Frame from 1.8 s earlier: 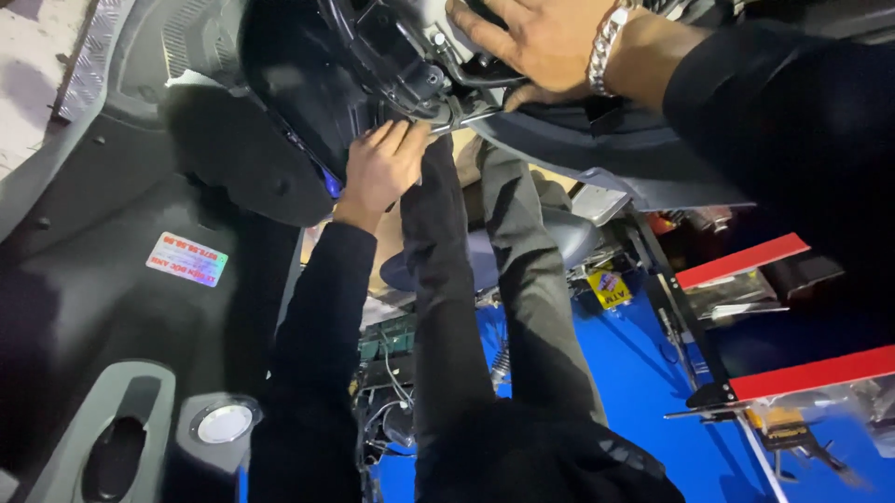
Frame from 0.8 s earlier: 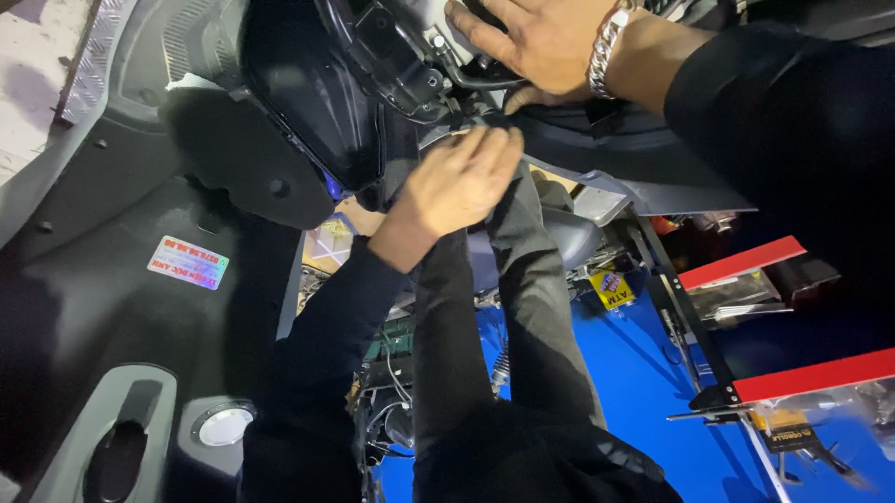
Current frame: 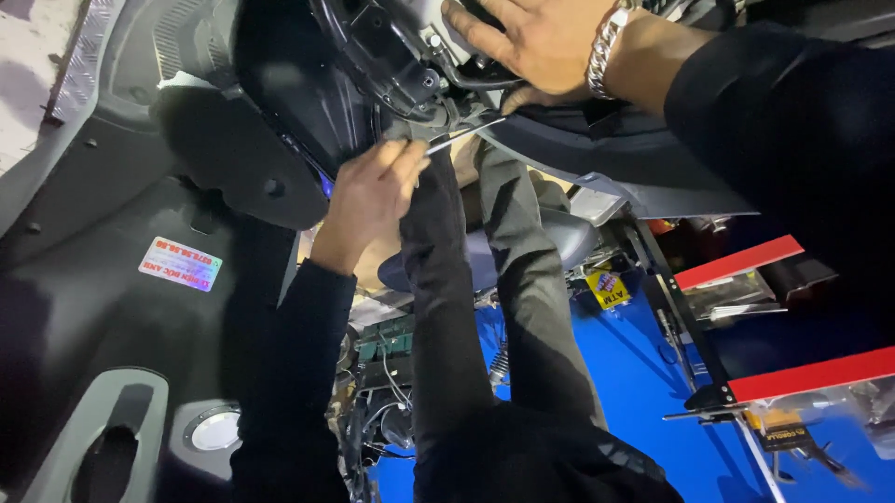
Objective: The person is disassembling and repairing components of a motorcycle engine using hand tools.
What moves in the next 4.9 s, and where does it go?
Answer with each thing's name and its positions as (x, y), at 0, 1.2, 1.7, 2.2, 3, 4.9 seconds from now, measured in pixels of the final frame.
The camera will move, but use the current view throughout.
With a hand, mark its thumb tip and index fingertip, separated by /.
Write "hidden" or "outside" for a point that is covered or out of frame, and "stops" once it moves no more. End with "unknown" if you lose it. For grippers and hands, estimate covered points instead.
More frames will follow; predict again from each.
slim silver wrench: (459, 136) (467, 133) (493, 136) (488, 137) (482, 139) (451, 149)
left hand: (423, 163)/(426, 143) (440, 149)/(437, 138) (488, 159)/(488, 141) (518, 140)/(523, 131) (468, 162)/(464, 149) (423, 164)/(424, 156)

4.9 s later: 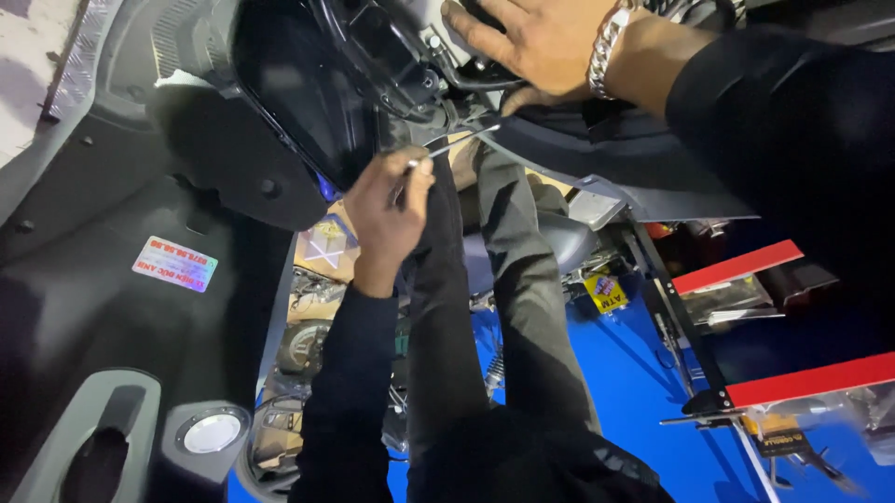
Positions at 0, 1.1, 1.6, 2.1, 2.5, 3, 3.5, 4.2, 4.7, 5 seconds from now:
slim silver wrench: (453, 145) (465, 126) (492, 137) (480, 134) (470, 131) (466, 123) (482, 139) (516, 133) (529, 128) (535, 123)
left hand: (425, 161)/(426, 153) (441, 140)/(444, 141) (483, 163)/(488, 152) (538, 124)/(543, 127) (459, 149)/(445, 142) (439, 136)/(427, 134) (489, 149)/(469, 146) (530, 141)/(512, 135) (540, 141)/(524, 136) (542, 138)/(535, 135)
right hand: (520, 101)/(452, 8) (517, 98)/(452, 7) (508, 104)/(453, 5) (493, 24)/(450, 10) (517, 107)/(453, 10) (520, 101)/(450, 6) (513, 92)/outside (494, 93)/outside (493, 80)/outside (492, 77)/outside

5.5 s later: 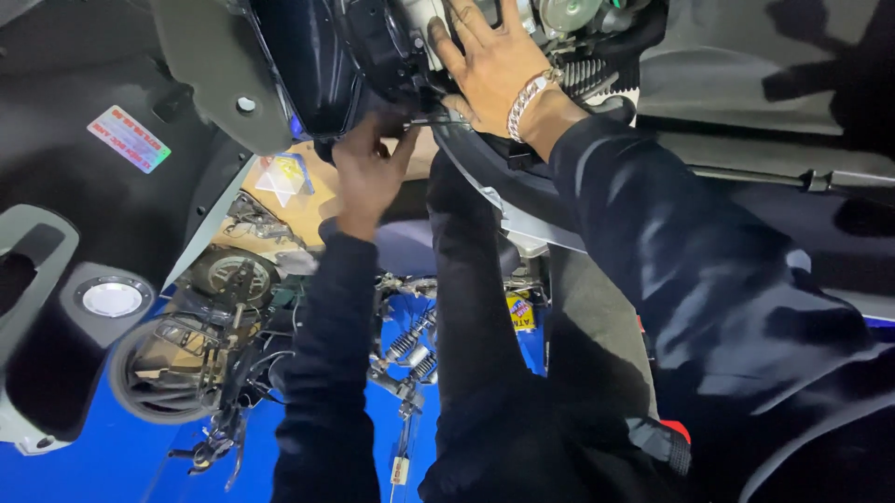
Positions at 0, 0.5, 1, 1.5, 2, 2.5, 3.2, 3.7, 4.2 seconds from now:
slim silver wrench: (431, 123) (402, 128) hidden hidden hidden hidden hidden hidden hidden
chrome ring-end wrench: hidden hidden (426, 74) (453, 73) (462, 79) (487, 149) (400, 172) (396, 167) (376, 177)
left hand: (416, 126)/(406, 126) (376, 128)/(360, 121) (439, 134)/(436, 137) (470, 122)/(466, 126) (482, 133)/(469, 136) (415, 112)/(405, 91) (414, 131)/(424, 107) (460, 120)/(458, 130) (475, 117)/(459, 115)
right hand: (442, 97)/(434, 20) (450, 98)/(443, 29) (433, 82)/(469, 92) (453, 78)/(487, 80) (463, 85)/(477, 66) (475, 159)/(493, 152) (413, 183)/(422, 167) (411, 171)/(407, 164) (384, 187)/(390, 181)

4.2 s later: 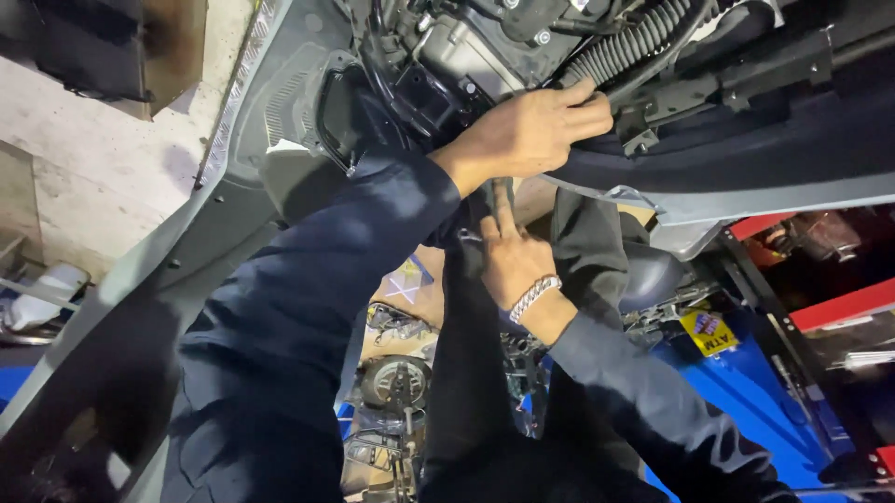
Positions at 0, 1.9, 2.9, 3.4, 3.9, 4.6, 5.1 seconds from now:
left hand: (558, 128)/(540, 135) (541, 150)/(554, 147) (579, 141)/(580, 142) (580, 129)/(584, 136) (513, 174)/(524, 166) (541, 150)/(539, 151) (562, 118)/(568, 138)
right hand: (490, 246)/(494, 237) (792, 160)/(829, 178) (818, 156)/(885, 134) (812, 172)/(863, 129) (782, 154)/(829, 174) (756, 146)/(833, 164) (726, 149)/(817, 169)

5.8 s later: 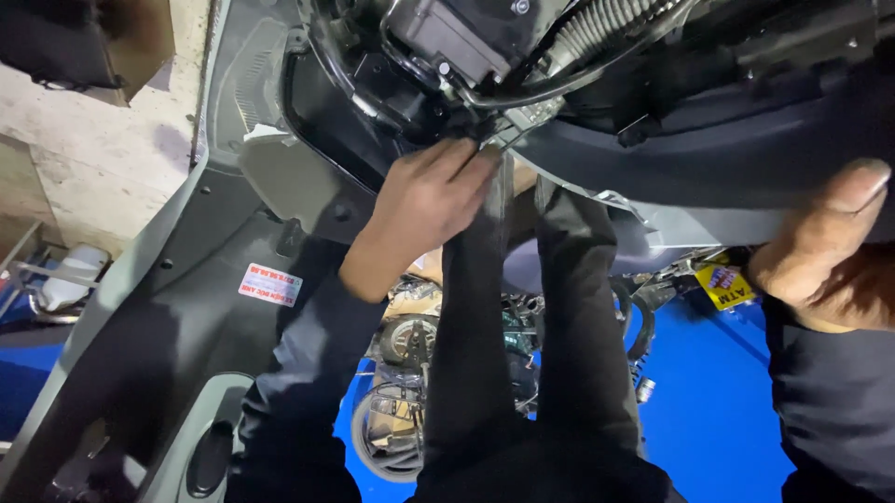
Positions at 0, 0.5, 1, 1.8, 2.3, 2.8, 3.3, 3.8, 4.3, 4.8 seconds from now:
chrome ring-end wrench: hidden hidden hidden hidden hidden (525, 266) (523, 261) (540, 245) (535, 218) (536, 216)
left hand: (489, 166)/(492, 157) (560, 128)/(569, 136) (482, 168)/(478, 170) (561, 114)/(572, 130) (455, 182)/(460, 175) (530, 140)/(529, 148) (577, 115)/(553, 118) (583, 125)/(560, 120) (576, 137)/(574, 139) (570, 119)/(570, 118)

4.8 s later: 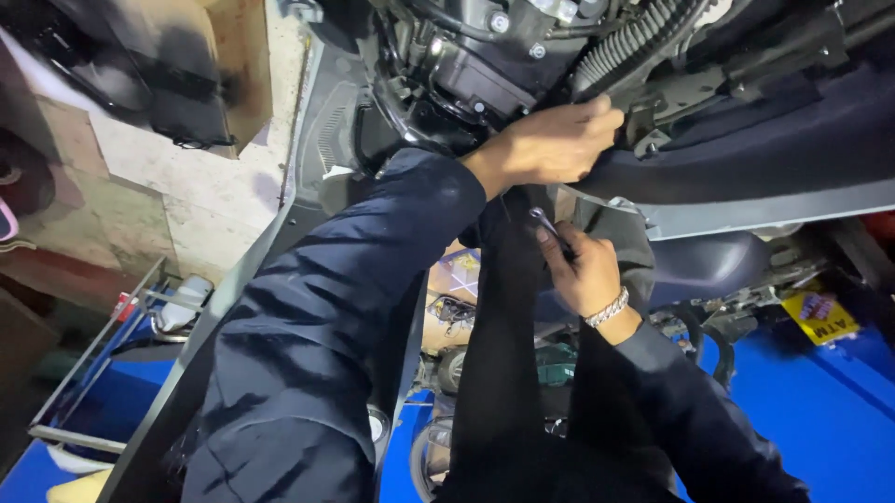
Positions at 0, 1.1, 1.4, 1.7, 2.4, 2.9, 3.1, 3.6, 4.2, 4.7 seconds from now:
chrome ring-end wrench: (552, 231) (556, 241) (561, 247) (566, 250) (579, 250) (582, 253) stops
left hand: (579, 144)/(580, 143) (590, 160)/(583, 150) (586, 159)/(579, 150) (593, 158)/(584, 149) (582, 161)/(574, 153) (581, 154)/(574, 142) (588, 149)/(581, 138) (596, 160)/(583, 147) (601, 156)/(583, 144) (604, 155)/(587, 143)
right hand: (539, 233)/(553, 251) (544, 242)/(560, 268) (546, 246)/(563, 272) (553, 249)/(569, 276) (564, 251)/(588, 281) (563, 253)/(595, 281) (564, 251)/(596, 282) (568, 249)/(599, 278) stops

